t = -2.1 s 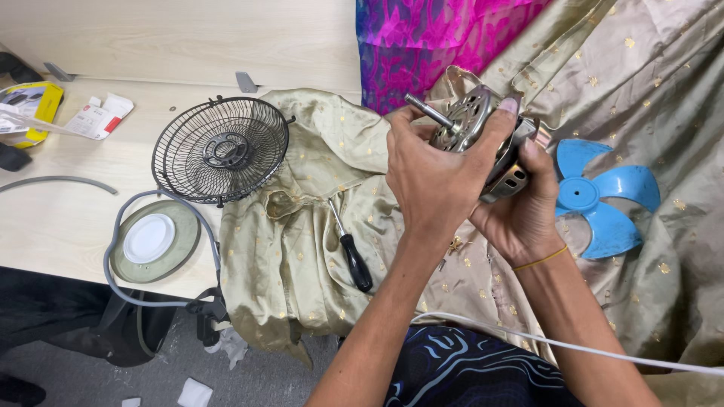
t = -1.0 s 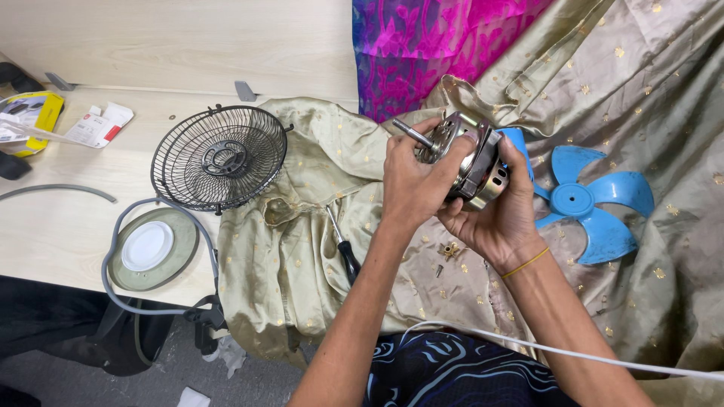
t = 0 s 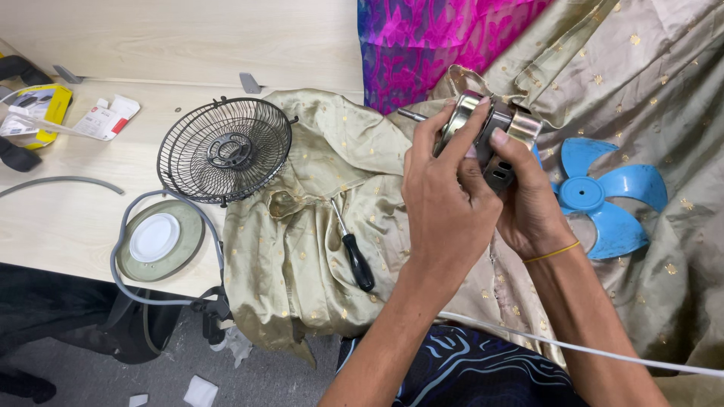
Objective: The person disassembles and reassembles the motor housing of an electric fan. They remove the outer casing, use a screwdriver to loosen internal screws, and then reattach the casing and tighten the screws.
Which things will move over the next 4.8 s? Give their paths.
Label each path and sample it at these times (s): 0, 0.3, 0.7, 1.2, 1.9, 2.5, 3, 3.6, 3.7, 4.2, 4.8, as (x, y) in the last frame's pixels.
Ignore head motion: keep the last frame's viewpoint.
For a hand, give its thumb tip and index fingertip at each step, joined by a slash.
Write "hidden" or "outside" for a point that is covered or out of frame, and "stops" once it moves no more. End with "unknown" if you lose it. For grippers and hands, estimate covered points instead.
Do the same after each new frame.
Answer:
metal fan motor: (489, 138) (496, 139) (480, 138) (429, 170) (426, 175) (418, 158) (448, 169) (439, 242) (437, 252) (431, 250) (437, 245)
small metal screw: hidden hidden hidden hidden (465, 114) (468, 145) (491, 147) (467, 233) (463, 245) hidden hidden
left hand: (473, 159)/(486, 105) (512, 192)/(484, 110) (500, 155)/(454, 105) (415, 177)/(399, 157) (424, 194)/(396, 141) (434, 192)/(388, 116) (468, 197)/(423, 126) (448, 265)/(425, 211) (446, 273)/(427, 221) (431, 264)/(426, 225) (455, 255)/(449, 240)
right hand: (500, 134)/(478, 129) (506, 126)/(485, 126) (486, 141)/(492, 114) (506, 151)/(487, 146) (489, 136)/(492, 116) (486, 168)/(479, 144) (492, 153)/(500, 125) (465, 235)/(465, 223) (465, 249)/(464, 238) (454, 252)/(453, 239) (459, 256)/(455, 241)

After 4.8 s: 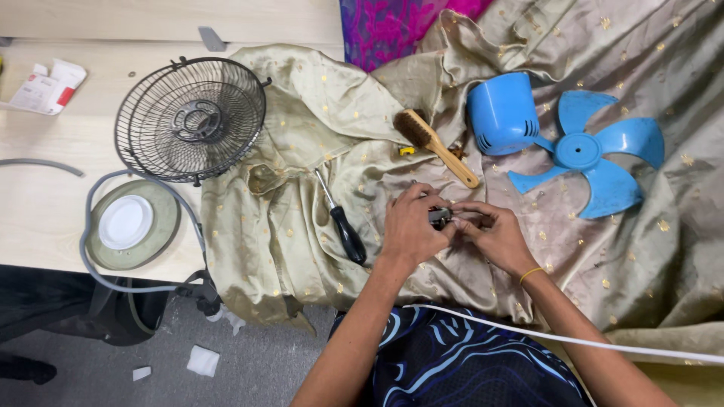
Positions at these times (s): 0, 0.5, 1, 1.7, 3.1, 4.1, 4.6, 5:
metal fan motor: (434, 216) (430, 218) (432, 221) (431, 233) stops
small metal screw: hidden (480, 219) (465, 217) (443, 213) (447, 219) (439, 215) stops
left hand: (455, 225)/(447, 209) (445, 227)/(442, 209) (446, 233)/(444, 215) (446, 245)/(444, 228) (449, 249)/(442, 233) (449, 245)/(439, 236) stops
right hand: (458, 224)/(453, 208) (491, 226)/(496, 215) (488, 220)/(492, 214) (450, 218)/(449, 213) (453, 223)/(448, 219) stops

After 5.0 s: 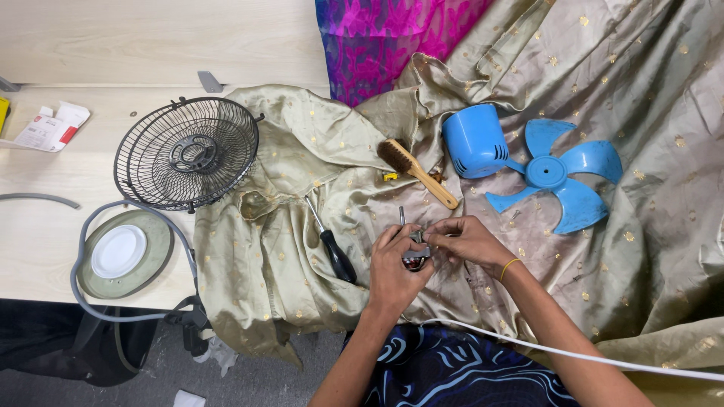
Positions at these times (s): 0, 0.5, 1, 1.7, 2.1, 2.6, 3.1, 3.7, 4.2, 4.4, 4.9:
left hand: (427, 262)/(418, 255) (428, 261)/(419, 254) (428, 263)/(419, 251) (431, 263)/(420, 255) (436, 258)/(425, 251) (431, 257)/(423, 245) (430, 257)/(412, 229) (427, 258)/(406, 231) (428, 254)/(408, 228) (432, 250)/(412, 229) (433, 257)/(422, 238)

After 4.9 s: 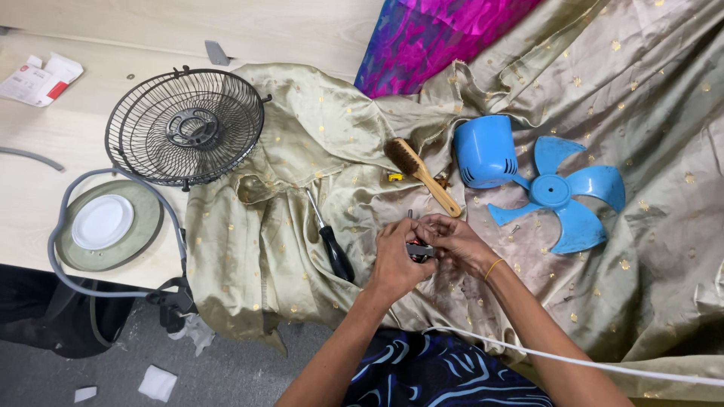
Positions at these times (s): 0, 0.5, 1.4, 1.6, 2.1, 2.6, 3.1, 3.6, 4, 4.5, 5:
left hand: (431, 260)/(421, 240) (431, 262)/(420, 222) (434, 259)/(428, 225) (434, 259)/(430, 231) (436, 260)/(426, 220) (440, 261)/(427, 226) (434, 255)/(427, 220) (443, 258)/(432, 226) (435, 288)/(427, 228) (434, 273)/(418, 225) (429, 291)/(429, 241)
right hand: (422, 232)/(420, 225) (422, 232)/(419, 221) (427, 239)/(427, 228) (422, 241)/(431, 235) (417, 236)/(418, 232) (421, 235)/(420, 231) (425, 234)/(422, 224) (426, 232)/(419, 228) (423, 236)/(420, 241) (425, 229)/(414, 236) (448, 234)/(443, 226)

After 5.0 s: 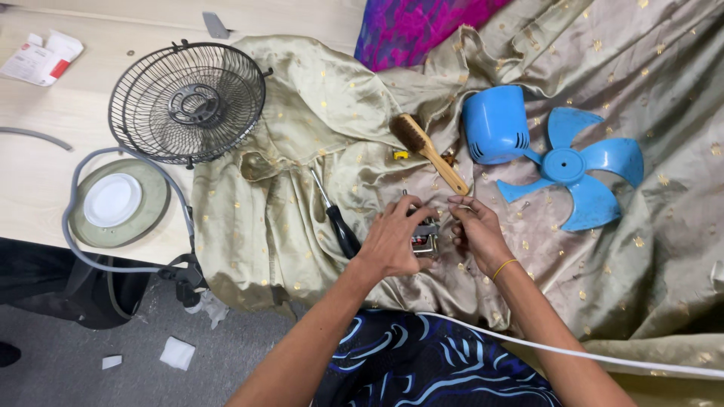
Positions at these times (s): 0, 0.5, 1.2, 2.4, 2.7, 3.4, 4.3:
metal fan motor: (422, 233) (351, 186) (328, 203) (327, 197) stops
black-handled screwdriver: (335, 215) (335, 215) (345, 208) (371, 173) (376, 168) (373, 204) (380, 221)
small metal screw: (463, 206) (386, 196) hidden hidden hidden hidden hidden
left hand: (431, 266)/(433, 216) (371, 200)/(353, 165) (343, 196)/(312, 175) (343, 198)/(322, 172) (345, 198)/(324, 170) (350, 204)/(328, 176) (352, 206)/(331, 176)
right hand: (452, 209)/(448, 201) (382, 200)/(383, 194) (348, 228)/(354, 199) (401, 216)/(394, 190) (404, 214)/(394, 189) (404, 229)/(410, 209) (407, 208)/(401, 241)

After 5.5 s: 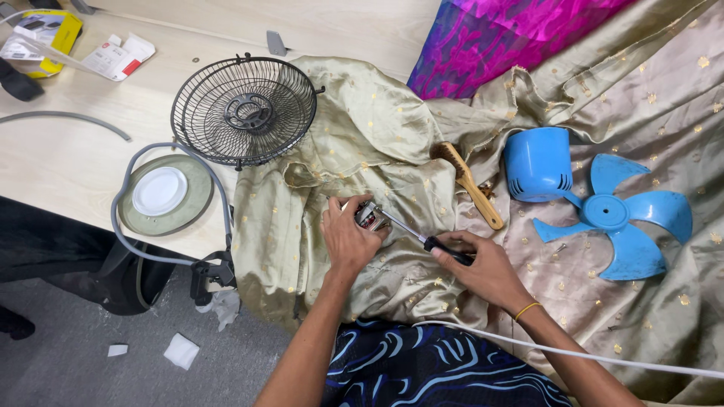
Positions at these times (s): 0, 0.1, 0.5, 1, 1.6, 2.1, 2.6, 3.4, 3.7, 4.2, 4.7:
right hand: (433, 254)/(439, 240) (432, 267)/(438, 240) (450, 250)/(444, 256) (467, 259)/(468, 241) (463, 252)/(464, 243) (465, 249)/(465, 261) (457, 263)/(468, 242) (471, 251)/(461, 259) (486, 236)/(454, 262) (450, 262)/(447, 237) (435, 258)/(434, 260)

